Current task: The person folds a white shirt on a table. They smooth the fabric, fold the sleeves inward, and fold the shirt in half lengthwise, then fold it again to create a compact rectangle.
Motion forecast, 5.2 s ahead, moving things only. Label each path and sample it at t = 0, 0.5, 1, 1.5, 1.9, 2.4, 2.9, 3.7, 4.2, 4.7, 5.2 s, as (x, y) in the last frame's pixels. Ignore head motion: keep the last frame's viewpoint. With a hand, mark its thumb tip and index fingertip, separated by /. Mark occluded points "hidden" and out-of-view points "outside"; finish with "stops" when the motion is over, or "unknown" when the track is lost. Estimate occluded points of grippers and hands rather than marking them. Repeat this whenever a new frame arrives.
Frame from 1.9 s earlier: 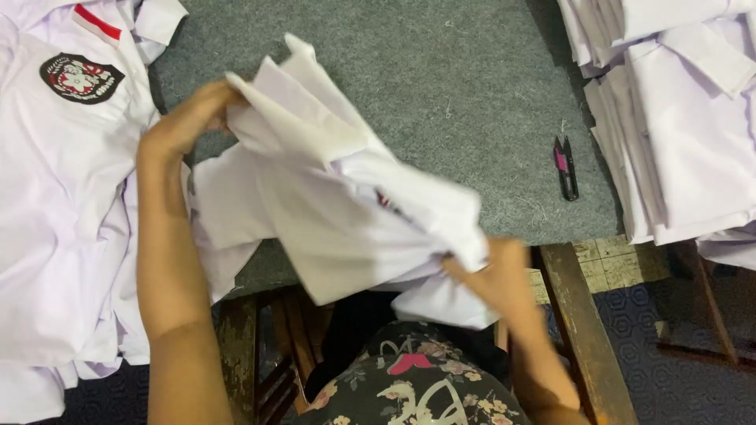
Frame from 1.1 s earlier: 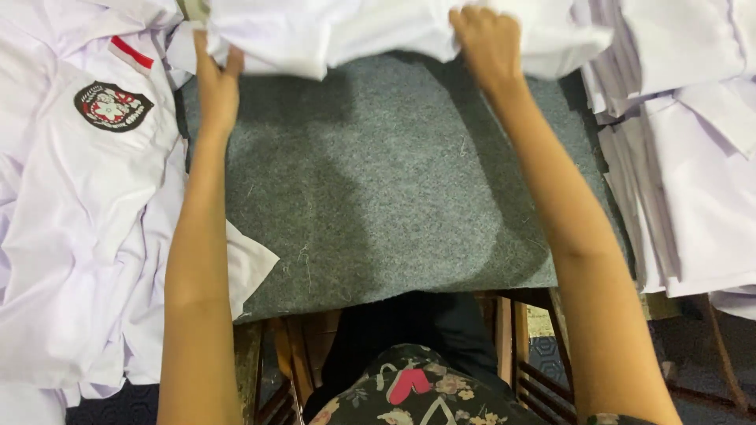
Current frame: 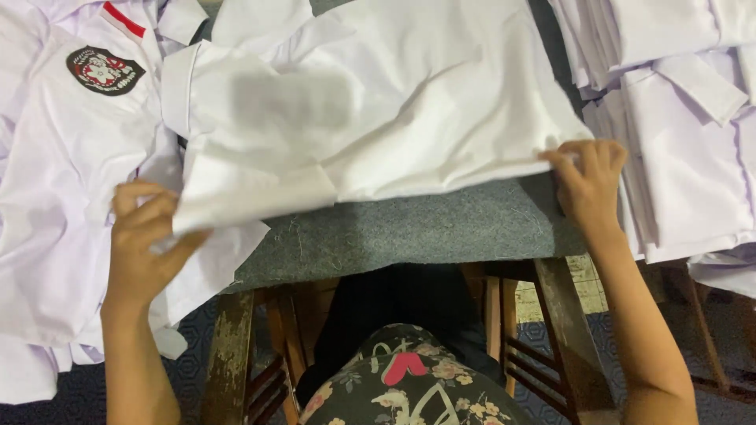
white short-sleeved shirt: (372, 106) (378, 142) (378, 148) (381, 161) (379, 159) (376, 165) (373, 169) (377, 172) (378, 164) (379, 163) (384, 169)
left hand: (208, 223)/(200, 214) (226, 320)/(237, 309) (215, 254)/(198, 244) (223, 292)/(212, 266) (216, 227)/(208, 202) (213, 39)/(196, 55) (221, 22)/(215, 36) outside outside outside (261, 0)/outside
right hand: (554, 151)/(544, 148) (567, 232)/(541, 218) (576, 226)/(590, 225) (588, 240)/(602, 224) (580, 189)/(580, 183) (534, 30)/(519, 13) (520, 22)/(515, 12) outside/(321, 14) outside outside outside

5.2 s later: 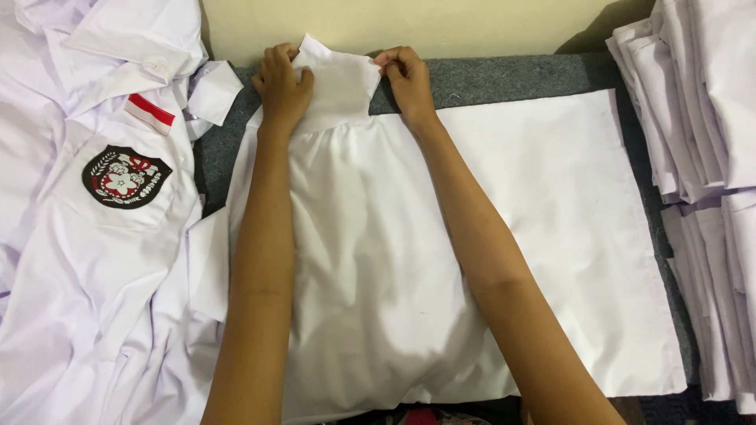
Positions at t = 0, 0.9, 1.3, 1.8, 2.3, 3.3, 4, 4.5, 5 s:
white short-sleeved shirt: (425, 254) (442, 255) stops
left hand: (303, 73)/(297, 53) (362, 149)/(356, 131) (340, 161)/(336, 127) (329, 153)/(332, 122) (323, 148)/(330, 121) (322, 151)/(332, 125) (325, 149)/(332, 124) stops
right hand: (392, 66)/(377, 61) (399, 170)/(397, 137) (489, 146)/(483, 116) (601, 123)/(614, 97) (451, 258)/(437, 224) (504, 256)/(498, 219) (608, 222)/(608, 204) (619, 223)/(624, 195) (570, 240)/(574, 206)

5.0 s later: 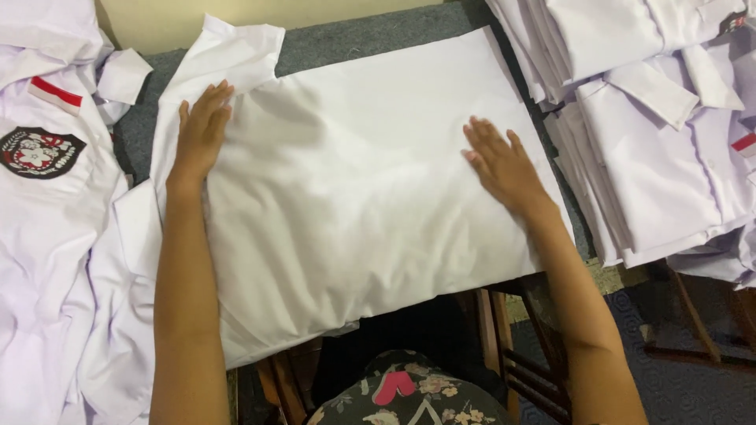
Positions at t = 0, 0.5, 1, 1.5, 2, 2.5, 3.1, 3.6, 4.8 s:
right hand: (465, 154)/(467, 128) (477, 160)/(486, 128) (367, 253)/(347, 217) (386, 262)/(378, 264) (379, 310)/(375, 303) (378, 300)/(354, 276) (442, 259)/(417, 241) (421, 253)/(400, 228) (407, 308)/(389, 289)

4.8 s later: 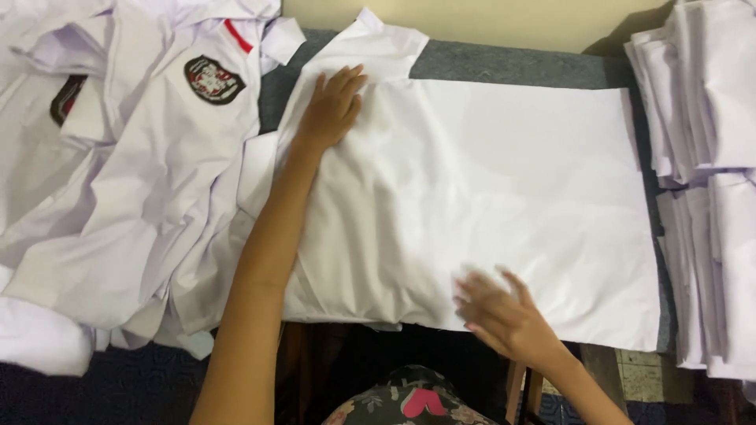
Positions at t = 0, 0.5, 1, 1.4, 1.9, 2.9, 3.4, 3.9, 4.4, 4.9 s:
left hand: (359, 99)/(367, 78) (412, 249)/(424, 214) (354, 249)/(357, 213) (327, 253)/(330, 215) (268, 273)/(253, 269) (319, 174)/(323, 150) (325, 157)/(320, 133) (350, 149)/(355, 116) (376, 122)/(372, 93) (383, 123)/(391, 91)
right hand: (467, 329)/(457, 304) (420, 300)/(414, 259) (445, 285)/(437, 248) (602, 274)/(615, 240) (428, 253)/(411, 237) (360, 164)/(353, 150) (346, 143)/(349, 143) (440, 92)/(439, 80) (462, 104)/(456, 85) (513, 109)/(516, 89)

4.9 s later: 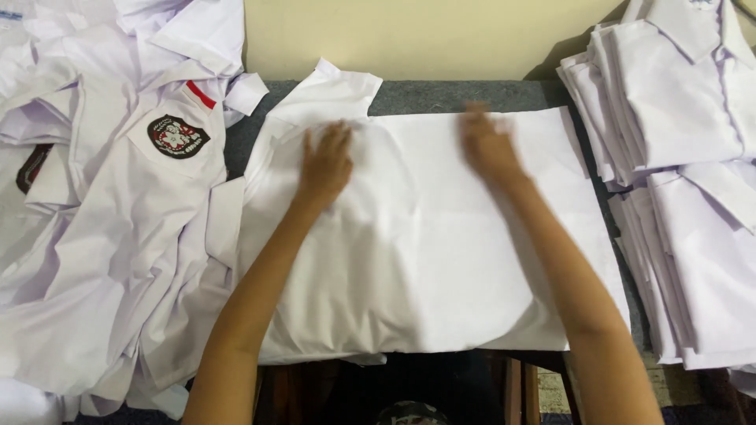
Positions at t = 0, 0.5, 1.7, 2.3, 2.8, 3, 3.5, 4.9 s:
left hand: (349, 159)/(353, 129) (391, 163)/(389, 136) (304, 137)/(295, 116) (328, 233)/(325, 201) (316, 238)/(318, 209) (316, 241)/(318, 212) (324, 270)/(321, 232) (507, 305)/(510, 267)
right hand: (467, 135)/(467, 117) (481, 132)/(481, 114) (454, 196)/(446, 175) (414, 285)/(396, 261) (434, 308)/(420, 277) (448, 319)/(431, 286) (547, 286)/(548, 246) (563, 328)/(560, 292)

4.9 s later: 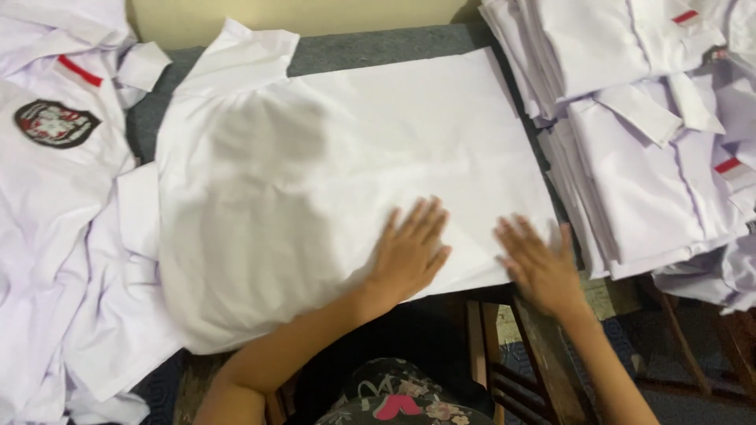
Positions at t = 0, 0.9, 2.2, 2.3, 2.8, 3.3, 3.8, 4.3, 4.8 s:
left hand: (446, 249)/(445, 213) (482, 253)/(488, 220) (492, 276)/(487, 221) stops
right hand: (499, 261)/(493, 228) (553, 265)/(565, 269) (530, 271)/(550, 232) (545, 262)/(561, 227) (535, 229)/(542, 201) (528, 265)/(537, 232) (509, 271)/(527, 232) (548, 252)/(560, 227) (550, 256)/(562, 229)

